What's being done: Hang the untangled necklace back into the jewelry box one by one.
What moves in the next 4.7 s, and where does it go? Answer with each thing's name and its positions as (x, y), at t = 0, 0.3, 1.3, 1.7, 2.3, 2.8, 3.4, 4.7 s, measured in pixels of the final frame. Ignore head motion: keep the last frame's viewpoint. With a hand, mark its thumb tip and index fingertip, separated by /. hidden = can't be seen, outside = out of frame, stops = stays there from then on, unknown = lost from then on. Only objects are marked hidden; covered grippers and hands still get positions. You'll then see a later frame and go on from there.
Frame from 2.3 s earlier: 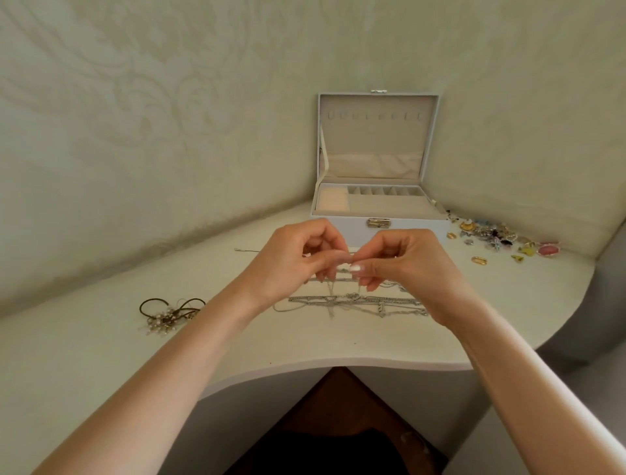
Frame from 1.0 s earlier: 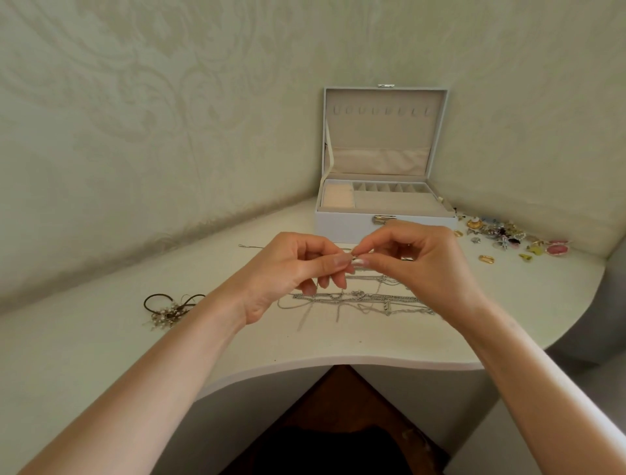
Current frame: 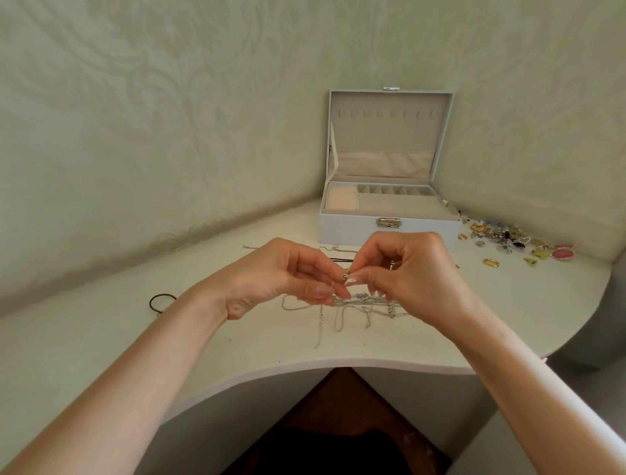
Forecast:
silver chain necklace with cross pendant: (342, 296) (339, 294) (341, 310) (338, 311) (343, 310) (340, 308) (340, 308) (382, 318)
left hand: (331, 296)/(347, 281) (333, 309)/(358, 277) (333, 331)/(374, 267) (336, 330)/(375, 273) (329, 324)/(366, 264) (332, 323)/(370, 265) (336, 324)/(373, 259) (313, 278)/(295, 276)
right hand: (345, 278)/(354, 277) (344, 280)/(350, 280) (340, 298)/(344, 300) (336, 300)/(338, 303) (343, 298)/(345, 301) (337, 293)/(341, 295) (345, 288)/(348, 296) (455, 265)/(443, 262)

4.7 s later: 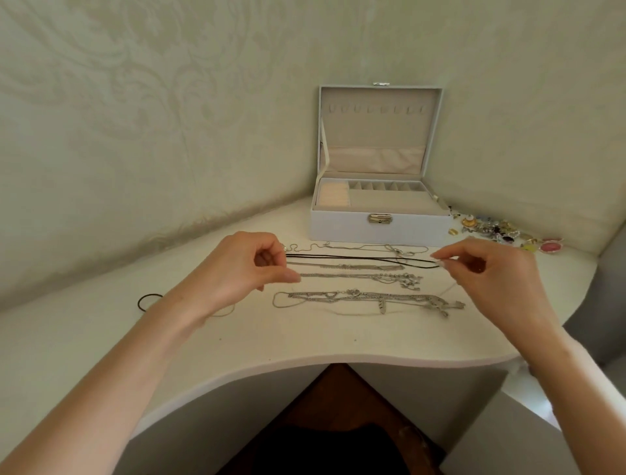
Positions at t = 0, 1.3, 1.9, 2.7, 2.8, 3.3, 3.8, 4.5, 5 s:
silver chain necklace with cross pendant: (372, 313) (355, 318) (347, 318) stops
pearl bead necklace: hidden (188, 315) (183, 296) (302, 251) (302, 245) (326, 246) (323, 230) (251, 239) (211, 249)
brown cord necklace with gold beads: (150, 301) (150, 301) (179, 271) (294, 265) (299, 266) (327, 262) (314, 222) (229, 192) (175, 223)
left hand: (302, 274)/(284, 273) (211, 294)/(179, 281) (167, 241)/(164, 239) (281, 223)/(308, 233) (290, 210)/(312, 238) (321, 232)/(322, 248) (313, 217)/(318, 214) (227, 177)/(236, 183) (202, 219)/(201, 237)
right hand: (444, 259)/(432, 257) (440, 309)/(451, 303) (442, 290)/(436, 290) (309, 253)/(312, 240) (315, 255)/(310, 233) (342, 236)/(338, 222) (325, 231)/(335, 217) (261, 211)/(248, 200) (195, 218)/(202, 212)

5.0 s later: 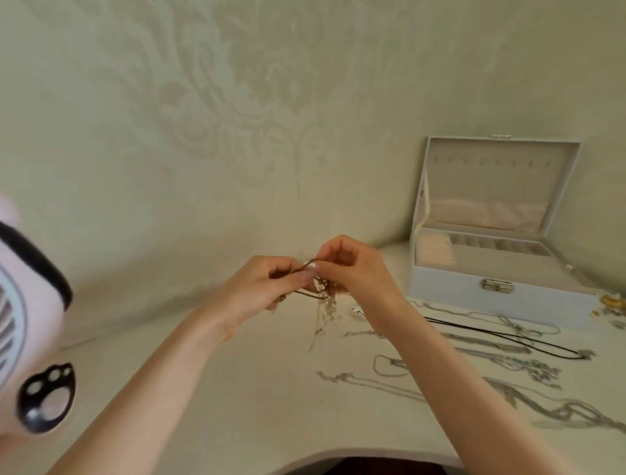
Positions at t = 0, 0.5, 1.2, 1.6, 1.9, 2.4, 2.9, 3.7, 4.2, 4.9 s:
pearl bead necklace: (325, 304) (321, 293) (328, 272) (337, 247) (364, 260) (431, 303) (496, 319) (546, 351) (561, 325) (563, 324)
brown cord necklace with gold beads: (309, 281) (303, 275) (320, 301) (328, 333) (350, 346) stops
left hand: (318, 270)/(315, 288) (312, 273)/(305, 275) (332, 320)/(324, 325) (347, 327)/(321, 334) (368, 296)/(361, 281) (428, 266)/(416, 268) (457, 278)/(444, 297) (480, 305)/(474, 322) (451, 280)/(442, 314) (485, 331)/(492, 265)
right hand: (309, 267)/(318, 263) (319, 286)/(320, 263) (320, 257)/(321, 252) (338, 219)/(340, 211) (354, 231)/(358, 224) (420, 284)/(417, 269) (470, 283)/(478, 286) (496, 301)/(493, 317) (521, 306)/(518, 323) (512, 312)/(504, 316)

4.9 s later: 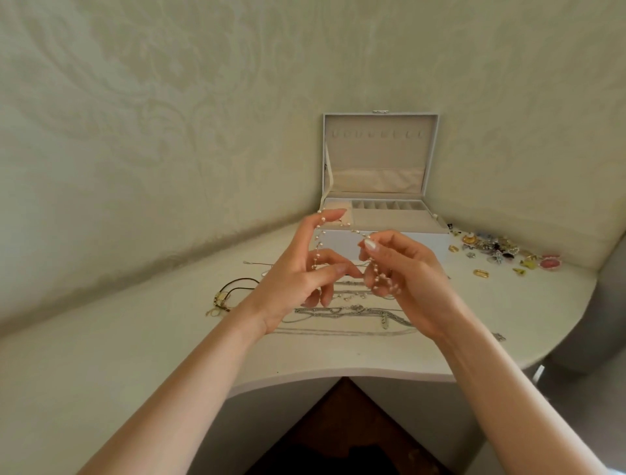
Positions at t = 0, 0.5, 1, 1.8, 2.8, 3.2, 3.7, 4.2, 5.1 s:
pearl bead necklace: (352, 235) (340, 249) (359, 340) (359, 351) stops
brown cord necklace with gold beads: (233, 294) (233, 294) (233, 294) (238, 297) (231, 238) (265, 219) (276, 218) (297, 210) (297, 232)
left hand: (349, 265)/(349, 213) (294, 230)/(305, 239) (301, 333)/(290, 326) (224, 278)/(198, 276) (217, 199)/(202, 191) (238, 199)/(230, 169) (273, 192)/(275, 213) (248, 186)/(260, 220) (247, 199)/(258, 208)
right hand: (364, 247)/(361, 252) (385, 277)/(380, 257) (424, 337)/(418, 335) (329, 304)/(320, 306) (242, 226)/(230, 209) (252, 201)/(255, 202) (309, 166)/(308, 175) (355, 179)/(349, 179) (354, 262)/(341, 255)

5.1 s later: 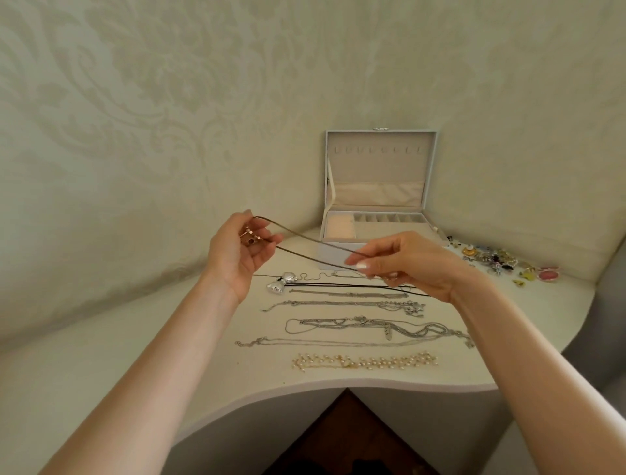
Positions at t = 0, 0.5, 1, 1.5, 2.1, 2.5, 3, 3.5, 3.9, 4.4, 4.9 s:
brown cord necklace with gold beads: (305, 247) (332, 258) (322, 243) (332, 243) (334, 248) (342, 253) (356, 232) (359, 220) (341, 206) (337, 220) (344, 221)
left hand: (254, 214)/(265, 222) (282, 248)/(285, 249) (264, 238)/(270, 230) (271, 239)/(278, 235) (349, 191)/(351, 190) (334, 177)/(340, 191) (359, 168)/(355, 188) (344, 137)/(345, 164) (295, 125)/(298, 137) (284, 150)/(292, 154) (304, 138)/(311, 147)
right hand: (358, 274)/(345, 268) (386, 229)/(385, 237) (388, 251)/(383, 235) (389, 204)/(385, 183) (353, 186)/(336, 160) (361, 179)/(351, 163) (365, 164)/(366, 182) (358, 187)/(355, 192) (376, 254)/(369, 259) (376, 274)/(367, 276) (382, 272)/(371, 277)

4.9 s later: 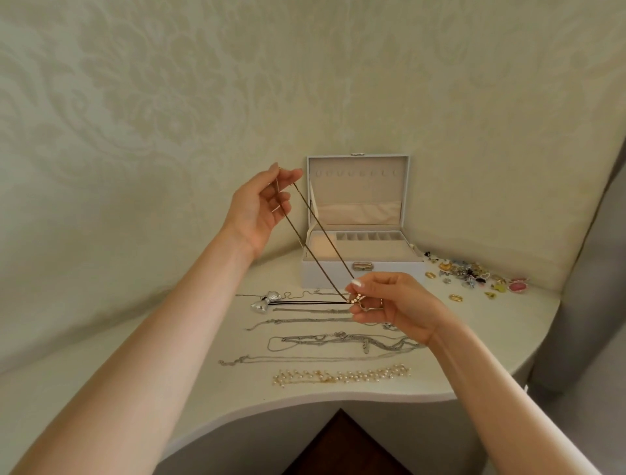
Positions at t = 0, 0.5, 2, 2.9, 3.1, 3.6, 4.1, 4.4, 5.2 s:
brown cord necklace with gold beads: (318, 242) (304, 244) (339, 199) (346, 179) (347, 190) (321, 195) (325, 203) stops
left hand: (279, 168)/(286, 176) (254, 178)/(251, 194) (347, 137)/(351, 141) (341, 175)/(340, 173) (339, 169)/(338, 169) (325, 174)/(327, 171) (319, 183)/(321, 179) (311, 174)/(309, 176) (312, 177)/(312, 181)
right hand: (354, 288)/(345, 293) (364, 301)/(352, 288) (334, 147)/(334, 156) (369, 166)/(366, 169) (371, 198)/(369, 199) (341, 196)/(345, 188) (325, 188)/(327, 183) (325, 180)/(325, 179) (320, 191)/(320, 190)

